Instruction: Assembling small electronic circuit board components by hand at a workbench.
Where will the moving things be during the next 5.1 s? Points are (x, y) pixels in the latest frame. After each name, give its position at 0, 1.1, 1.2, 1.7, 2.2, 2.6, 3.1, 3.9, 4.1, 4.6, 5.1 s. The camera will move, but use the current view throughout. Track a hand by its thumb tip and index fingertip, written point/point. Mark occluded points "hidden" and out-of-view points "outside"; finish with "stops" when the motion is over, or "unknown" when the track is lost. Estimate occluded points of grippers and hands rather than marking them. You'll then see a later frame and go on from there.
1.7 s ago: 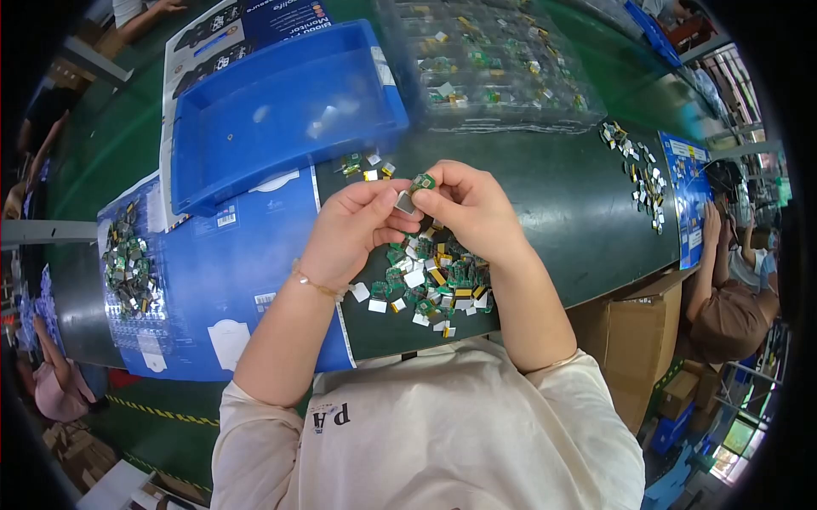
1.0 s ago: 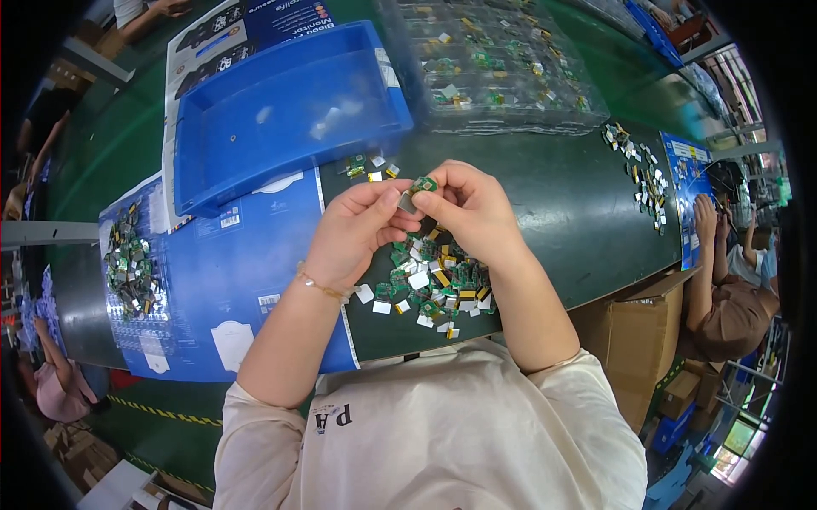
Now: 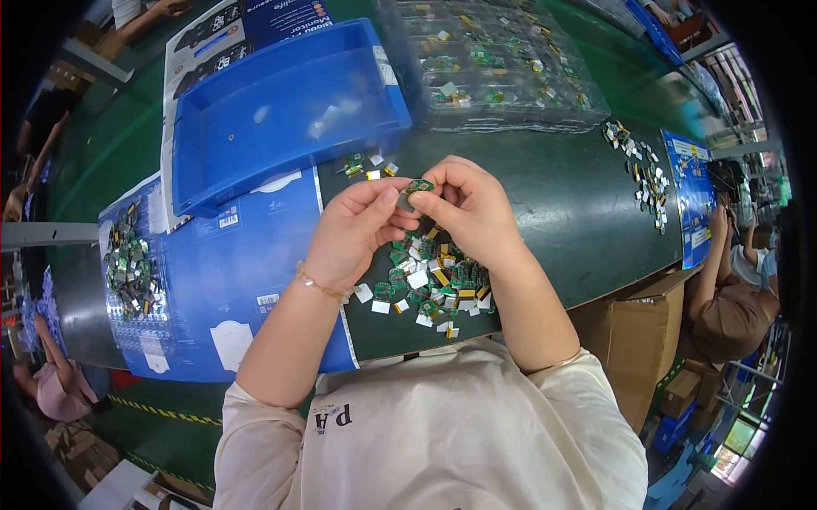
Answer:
small green circuit board with display: (414, 193) (411, 181) (410, 181) (403, 176) (406, 178) (401, 175) (406, 178) (408, 181) (400, 176) (366, 164) hidden
left hand: (387, 190)/(407, 185) (391, 189)/(402, 187) (390, 189)/(403, 186) (390, 190)/(399, 180) (395, 194)/(398, 181) (387, 188)/(394, 176) (395, 195)/(398, 180) (395, 197)/(399, 184) (387, 190)/(393, 176) (348, 168)/(365, 164) (384, 189)/(386, 192)

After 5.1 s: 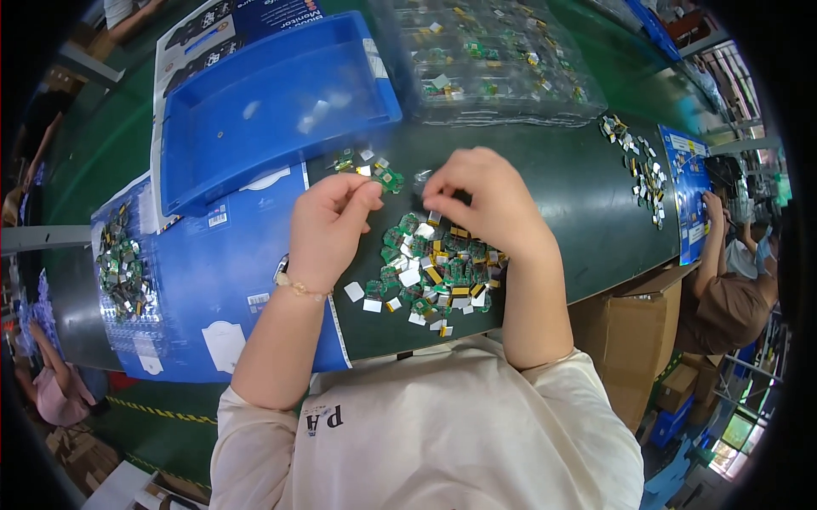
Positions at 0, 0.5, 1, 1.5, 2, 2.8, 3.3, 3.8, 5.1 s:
small green circuit board with display: hidden (416, 240) (405, 205) (399, 183) (401, 178) (372, 161) (388, 170) (367, 179) (409, 197)
left hand: (373, 185)/(376, 188) (345, 174)/(339, 167) (367, 202)/(363, 207) (383, 191)/(381, 192) (384, 193)/(389, 181) (366, 173)/(363, 150) (384, 181)/(382, 155) (329, 166)/(358, 161) (388, 201)/(396, 188)
right hand: (438, 199)/(440, 189) (412, 254)/(415, 231) (412, 209)/(420, 204) (415, 189)/(429, 181) (413, 187)/(417, 175) (414, 120)/(415, 114) (373, 89)/(374, 84) (389, 187)/(379, 177) (412, 200)/(417, 197)

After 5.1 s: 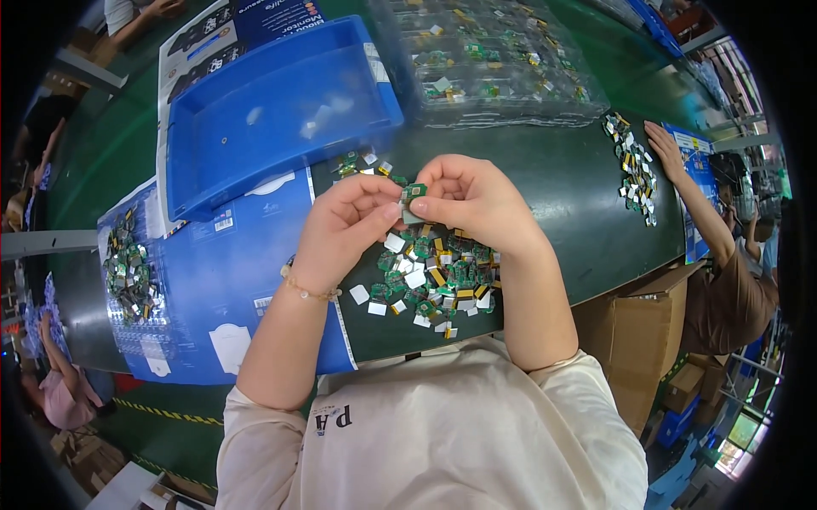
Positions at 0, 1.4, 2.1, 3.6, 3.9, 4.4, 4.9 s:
small green circuit board with display: (412, 201) (400, 187) (396, 186) (394, 184) (384, 177) (386, 173) (393, 178)
left hand: (392, 206)/(399, 192) (374, 188)/(395, 179) (369, 183)/(388, 175) (369, 187)/(387, 170) (363, 181)/(380, 165) (365, 183)/(378, 169) (379, 193)/(384, 174)
right hand: (415, 205)/(420, 201) (404, 194)/(420, 186) (399, 188)/(419, 186) (399, 199)/(406, 172) (399, 195)/(406, 173) (410, 182)/(417, 174) (412, 182)/(420, 177)

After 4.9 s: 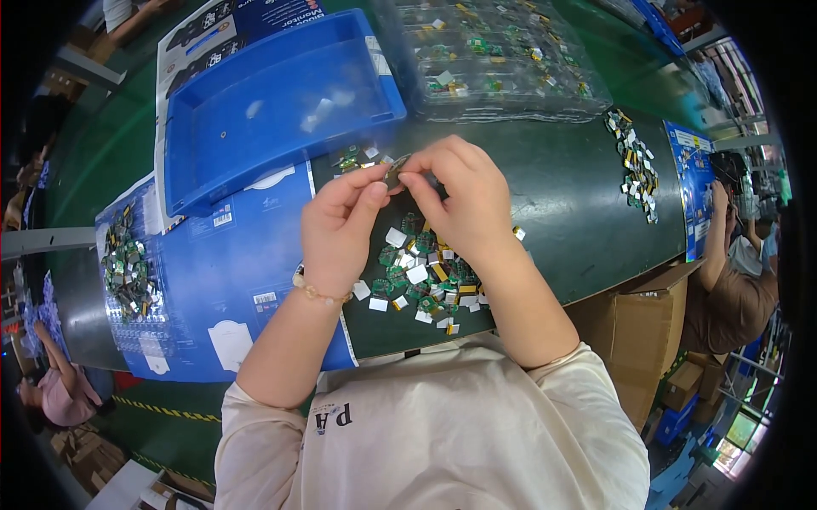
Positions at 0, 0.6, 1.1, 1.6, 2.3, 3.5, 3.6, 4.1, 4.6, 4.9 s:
small green circuit board with display: (394, 172) (386, 166) (366, 160) (358, 168) hidden hidden hidden hidden hidden hidden
small green circuit board with display: hidden hidden hidden hidden (422, 233) hidden hidden (379, 168) (379, 170) (399, 168)
left hand: (380, 187)/(385, 168) (369, 177)/(374, 159) (359, 168)/(365, 158) (357, 171)/(356, 152) (381, 187)/(388, 175) (379, 185)/(392, 166) (376, 186)/(392, 171) (371, 189)/(384, 181) (357, 171)/(374, 158) (390, 172)/(393, 156)
right hand: (414, 175)/(422, 171) (410, 185)/(416, 179) (437, 181)/(441, 171) (438, 224)/(438, 209) (431, 240)/(440, 221) (391, 203)/(385, 176) (395, 204)/(387, 176) (394, 196)/(385, 174) (416, 177)/(423, 176) (341, 88)/(348, 74)

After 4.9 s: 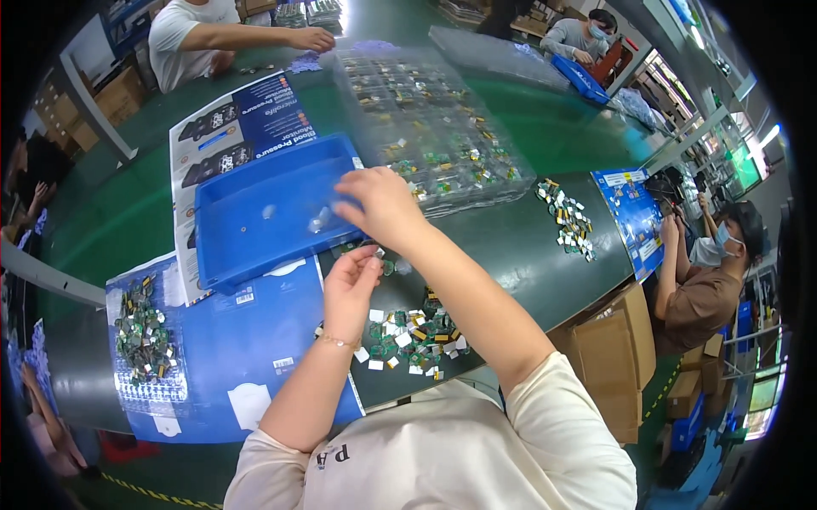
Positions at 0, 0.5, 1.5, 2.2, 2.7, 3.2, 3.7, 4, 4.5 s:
small green circuit board with display: (382, 258) (390, 272) (401, 289) (398, 283) stops
left hand: (376, 261)/(377, 249) (386, 273)/(396, 264) (392, 289)/(394, 281) (381, 286)/(386, 282) (381, 284)/(392, 280) (389, 284)/(399, 278) (387, 285)/(394, 283) (388, 290)/(395, 285) (386, 283)/(390, 277)
right hand: (340, 200)/(344, 190) (378, 249)/(364, 247) (409, 292)/(410, 280) (404, 287)/(414, 281) (402, 285)/(413, 281) (404, 283)/(418, 275) (402, 289)/(414, 277) (403, 289)/(412, 278) (398, 291)/(405, 272)

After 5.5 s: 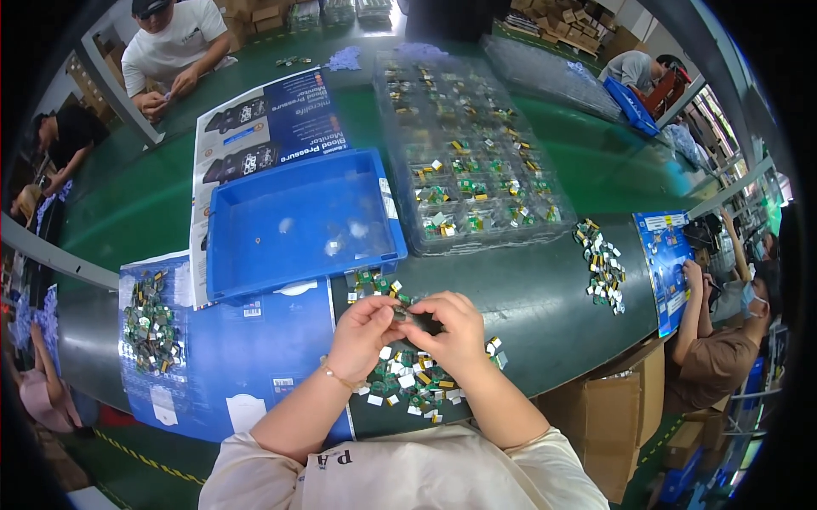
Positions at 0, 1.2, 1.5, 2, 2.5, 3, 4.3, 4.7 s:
small green circuit board with display: (402, 314) (408, 314) (408, 320) (411, 311) (407, 312) (404, 308) (374, 293) hidden
left hand: (385, 311)/(396, 304) (395, 313)/(401, 304) (396, 320)/(404, 312) (389, 310)/(406, 303) (386, 309)/(404, 309) (387, 311)/(396, 302) (358, 291)/(371, 288) (378, 301)/(385, 308)
right hand: (407, 327)/(419, 312) (405, 326)/(416, 309) (408, 330)/(418, 317) (422, 311)/(420, 317) (416, 313)/(421, 316) (419, 314)/(423, 311) (435, 301)/(438, 295) (429, 298)/(435, 291)

